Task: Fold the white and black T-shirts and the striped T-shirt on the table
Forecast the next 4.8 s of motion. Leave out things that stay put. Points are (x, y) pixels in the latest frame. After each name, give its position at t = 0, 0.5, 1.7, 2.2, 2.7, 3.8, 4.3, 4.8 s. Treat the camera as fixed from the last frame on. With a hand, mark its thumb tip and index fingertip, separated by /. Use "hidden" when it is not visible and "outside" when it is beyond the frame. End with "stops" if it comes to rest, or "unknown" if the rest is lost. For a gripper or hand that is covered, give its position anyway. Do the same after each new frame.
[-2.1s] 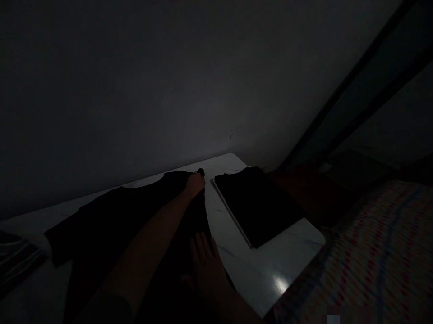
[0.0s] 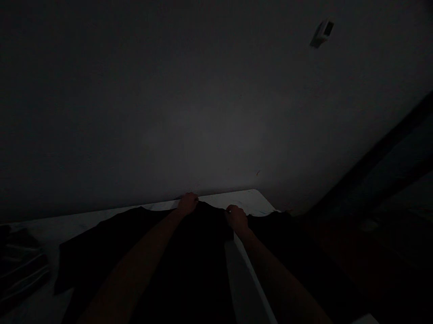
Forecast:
black T-shirt: (161, 274) (162, 272) (165, 282) (167, 270) (163, 271) (170, 277) (169, 282) (167, 281)
left hand: (196, 201)/(197, 201) (198, 197)/(199, 197) (118, 231)/(125, 223) (97, 230)/(97, 230) (82, 241)/(75, 242) (68, 270)/(58, 283) (67, 265)/(69, 258) outside/(112, 295)
right hand: (227, 212)/(227, 212) (236, 208)/(234, 204) (199, 221)/(201, 210) unknown

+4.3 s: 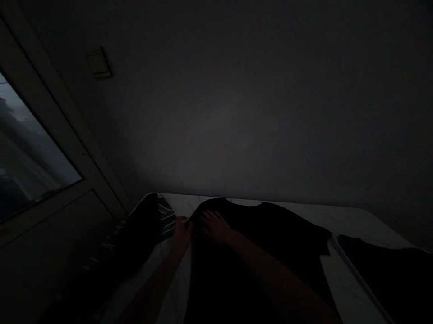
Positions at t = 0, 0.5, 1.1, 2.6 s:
black T-shirt: (250, 268) (247, 267) (247, 267) (259, 288)
left hand: (189, 222)/(189, 218) (214, 274)/(217, 253) (234, 211)/(232, 203) outside
right hand: (200, 230)/(199, 217) (243, 230)/(241, 218) (255, 213)/(254, 204) outside

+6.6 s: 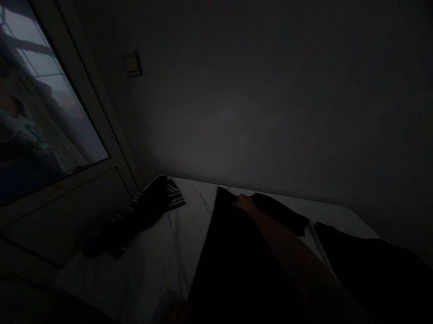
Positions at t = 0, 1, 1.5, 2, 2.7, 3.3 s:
black T-shirt: (250, 257) (252, 265) (253, 263) stops
right hand: (233, 205)/(237, 203) (231, 201)/(230, 197) (233, 207)/(234, 197) (237, 208)/(236, 199) (238, 204)/(239, 198) outside/(217, 296)

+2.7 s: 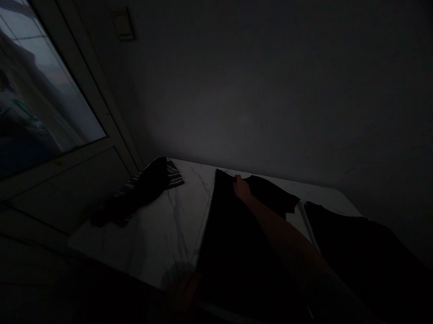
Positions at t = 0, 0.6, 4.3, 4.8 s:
black T-shirt: (245, 234) (247, 231) (231, 231) (233, 229)
left hand: (191, 288)/(199, 275) (197, 275)/(205, 265) (235, 180)/(231, 177) (228, 179)/(227, 172)
right hand: (234, 184)/(235, 179) (217, 286)/(211, 256) (260, 295)/(253, 282) (248, 311)/(244, 294)

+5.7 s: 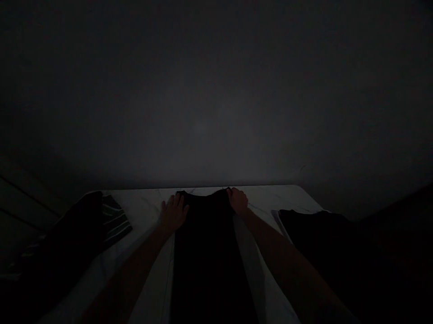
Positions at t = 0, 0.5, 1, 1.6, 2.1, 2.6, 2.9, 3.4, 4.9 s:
black T-shirt: (208, 254) (207, 258) (211, 286) (212, 288) (210, 284) (208, 277) (209, 277) (207, 280) (215, 272)
left hand: (186, 207)/(184, 197) (188, 205)/(186, 195) (225, 318)/(224, 311) outside outside outside outside (235, 238)/(240, 238) (226, 259)/(227, 245)
right hand: (228, 190)/(230, 194) (230, 192)/(232, 192) outside outside outside outside outside outside (246, 275)/(238, 253)

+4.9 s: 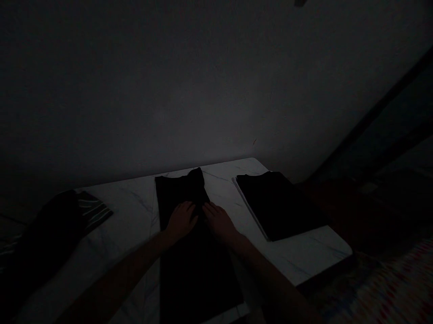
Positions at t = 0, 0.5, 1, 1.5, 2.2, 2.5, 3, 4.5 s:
black T-shirt: (192, 238) (192, 238) (192, 238) (192, 238) (192, 238) (192, 220) (191, 217) (191, 236)
left hand: (195, 216)/(196, 207) (196, 219)/(193, 209) (196, 220)/(193, 206) (197, 220)/(194, 206) (173, 204)/(177, 199) (158, 196)/(162, 190) (159, 196)/(159, 189) (169, 300)/(171, 267)
right hand: (208, 220)/(203, 209) (204, 214)/(205, 201) (199, 201)/(198, 191) (195, 192)/(196, 182) (184, 181)/(187, 175) (161, 179)/(163, 179) (161, 177)/(162, 178) (165, 215)/(161, 204)

